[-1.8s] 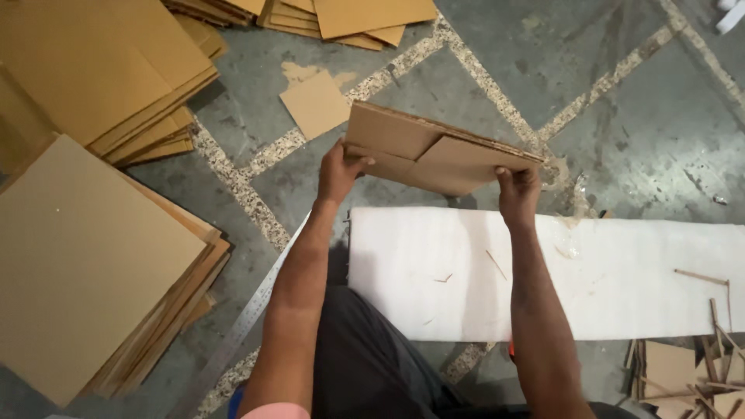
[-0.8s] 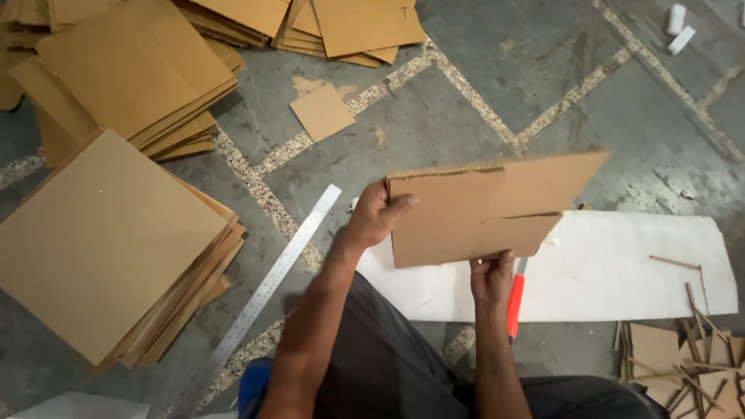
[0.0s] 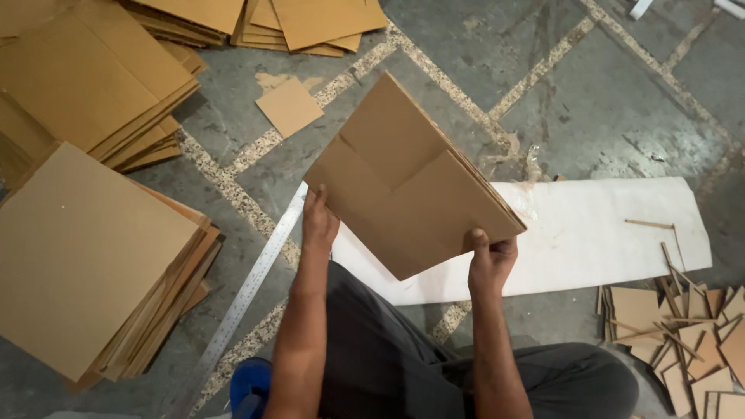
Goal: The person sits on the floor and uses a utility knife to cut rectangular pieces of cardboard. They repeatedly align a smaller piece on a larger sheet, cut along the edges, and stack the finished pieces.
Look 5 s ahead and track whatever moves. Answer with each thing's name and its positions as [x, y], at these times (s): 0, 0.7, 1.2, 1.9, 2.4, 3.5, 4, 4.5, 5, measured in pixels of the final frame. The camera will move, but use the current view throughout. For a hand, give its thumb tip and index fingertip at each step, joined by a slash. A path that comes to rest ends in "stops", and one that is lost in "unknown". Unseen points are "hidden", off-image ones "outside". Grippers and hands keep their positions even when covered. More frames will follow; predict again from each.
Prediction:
stack of square cardboard sheets: [407, 177] [404, 181] [404, 131] [382, 121] [401, 140] [422, 218] [419, 215] [417, 219] [409, 218]
L-shaped cardboard piece: [410, 200] [405, 196] [411, 153] [389, 133] [404, 151] [420, 212] [416, 208] [408, 210] [430, 236]
left hand: [323, 181]/[321, 163] [324, 188]/[323, 177] [326, 156]/[293, 137] [319, 135]/[307, 122] [324, 145]/[319, 126] [383, 254]/[383, 239] [382, 248]/[381, 235] [381, 238]/[381, 230] [363, 221]/[374, 220]
right hand: [479, 231]/[484, 233] [477, 196]/[479, 195] [475, 161]/[483, 157] [438, 129]/[442, 126] [471, 138]/[470, 138] [521, 281]/[507, 274] [486, 263]/[501, 250] [478, 263]/[491, 259] [514, 257]/[520, 249]

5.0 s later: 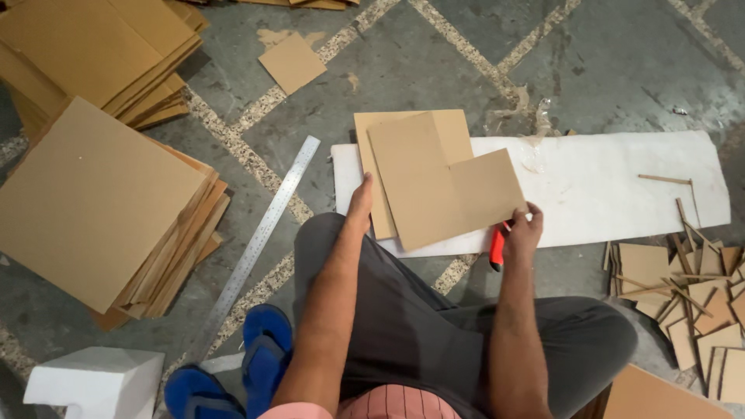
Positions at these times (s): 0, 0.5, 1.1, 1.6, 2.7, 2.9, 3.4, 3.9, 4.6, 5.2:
stack of square cardboard sheets: [414, 172] [417, 167] [418, 170] [419, 159] [421, 164] [422, 169] [426, 125] [397, 80] [399, 88] [380, 38]
L-shaped cardboard piece: [435, 190] [441, 184] [426, 170] [520, 122] [424, 160] [422, 166] [424, 125] [391, 82] [392, 90] [385, 55]
left hand: [369, 174]/[380, 176] [352, 172]/[377, 171] [364, 174]/[375, 174] [383, 183]/[388, 176] [366, 170]/[350, 148] [370, 175]/[354, 153] [364, 145]/[344, 121] [338, 97]/[327, 78] [337, 97]/[328, 92] [332, 73]/[293, 33]
right hand: [517, 209]/[524, 202] [526, 167]/[528, 162] [500, 201]/[501, 193] [535, 210]/[538, 198] [457, 221]/[473, 206] [459, 212]/[466, 200] [466, 171]/[475, 157] [438, 118]/[441, 102] [434, 121]/[436, 118] [453, 39]/[456, 30]

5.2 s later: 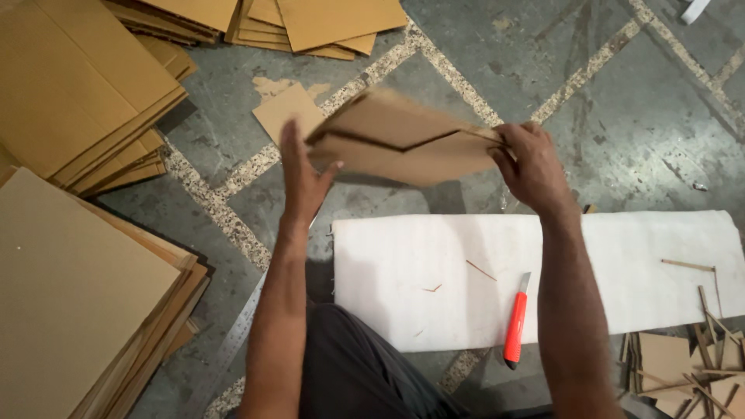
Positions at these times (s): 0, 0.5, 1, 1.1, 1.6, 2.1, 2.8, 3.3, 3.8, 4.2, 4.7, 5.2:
stack of square cardboard sheets: [402, 137] [411, 152] [409, 155] [408, 154] [409, 155] [412, 159] [433, 187] [443, 250] [461, 278] [455, 278] [501, 284] [474, 285]
L-shaped cardboard piece: [407, 157] [417, 161] [416, 166] [414, 165] [415, 166] [416, 168] [436, 195] [445, 257] [464, 281] [459, 282] [498, 296] [473, 288]
left hand: [341, 164]/[297, 123] [346, 171]/[339, 154] [344, 171]/[340, 162] [345, 172]/[340, 164] [346, 172]/[338, 162] [347, 171]/[340, 157] [356, 199]/[355, 181] [365, 259]/[369, 239] [383, 268]/[383, 275] [383, 274]/[386, 267] [429, 246]/[435, 231] [444, 215]/[451, 203]
right hand: [491, 149]/[494, 138] [480, 150]/[489, 138] [479, 155]/[482, 149] [476, 157]/[481, 146] [474, 160]/[488, 144] [476, 167]/[481, 161] [509, 161]/[511, 161] [520, 219]/[523, 219] [524, 243]/[509, 246] [523, 261]/[508, 255] [524, 320]/[521, 305] [487, 334]/[485, 325]

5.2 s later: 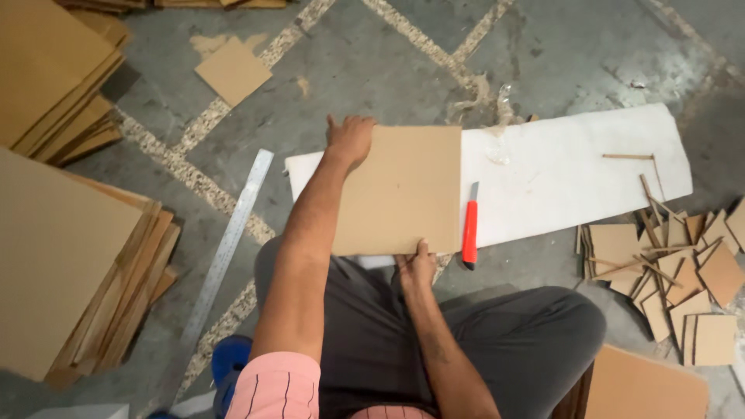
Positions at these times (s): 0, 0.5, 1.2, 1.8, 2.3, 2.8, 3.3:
stack of square cardboard sheets: [398, 190] [386, 196] [380, 203] stops
L-shaped cardboard piece: [398, 193] [387, 200] [380, 207] stops
red utility knife: [470, 227] [470, 227] [470, 227] [470, 227] [474, 228] [470, 210] [396, 182]
left hand: [364, 131]/[371, 121] [378, 224]/[380, 174] [375, 240]/[368, 180] [376, 241]/[369, 179] [374, 241]/[368, 178] [374, 239]/[369, 178] [376, 239]/[372, 185]
right hand: [425, 240]/[424, 234] [419, 237]/[419, 230] [417, 243]/[413, 244] [419, 244]/[412, 256] [461, 236]/[477, 233] [453, 217]/[466, 199] [384, 191]/[385, 163]

